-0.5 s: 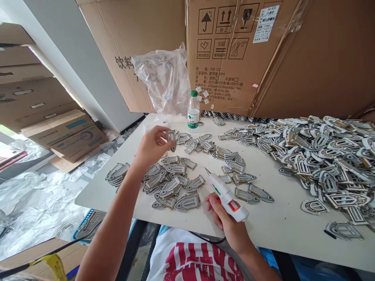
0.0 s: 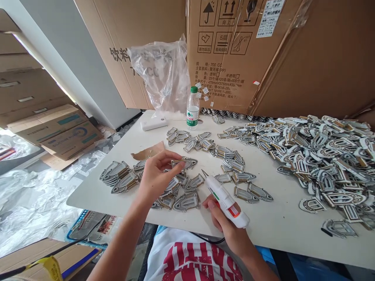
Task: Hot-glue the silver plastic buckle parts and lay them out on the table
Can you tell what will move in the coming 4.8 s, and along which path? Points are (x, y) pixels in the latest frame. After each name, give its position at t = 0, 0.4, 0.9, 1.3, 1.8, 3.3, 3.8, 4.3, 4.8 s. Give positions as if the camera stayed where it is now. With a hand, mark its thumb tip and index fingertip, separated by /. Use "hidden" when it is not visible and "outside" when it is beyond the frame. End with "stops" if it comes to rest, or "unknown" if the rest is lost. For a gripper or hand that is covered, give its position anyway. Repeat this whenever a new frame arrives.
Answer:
silver shield-shaped buckle part: (185, 163) (194, 168) (198, 170) (201, 174) (200, 171) (185, 164) (189, 165) (195, 172) (199, 176)
left hand: (186, 162)/(181, 160) (197, 171)/(191, 163) (200, 175)/(193, 163) (202, 177)/(194, 166) (199, 175)/(194, 170) (191, 168)/(183, 156) (193, 166)/(189, 161) (201, 174)/(195, 172) (206, 181)/(198, 175)

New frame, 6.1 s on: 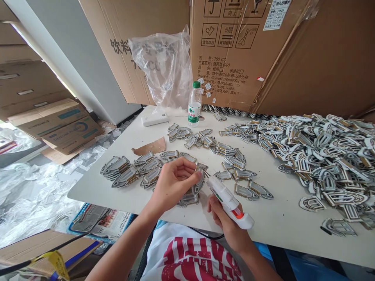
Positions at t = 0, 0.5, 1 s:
left hand: (206, 176)/(198, 173) (203, 173)/(197, 173) (197, 169)/(195, 171)
right hand: (210, 198)/(211, 213) (210, 195)/(209, 212) (209, 193)/(202, 199)

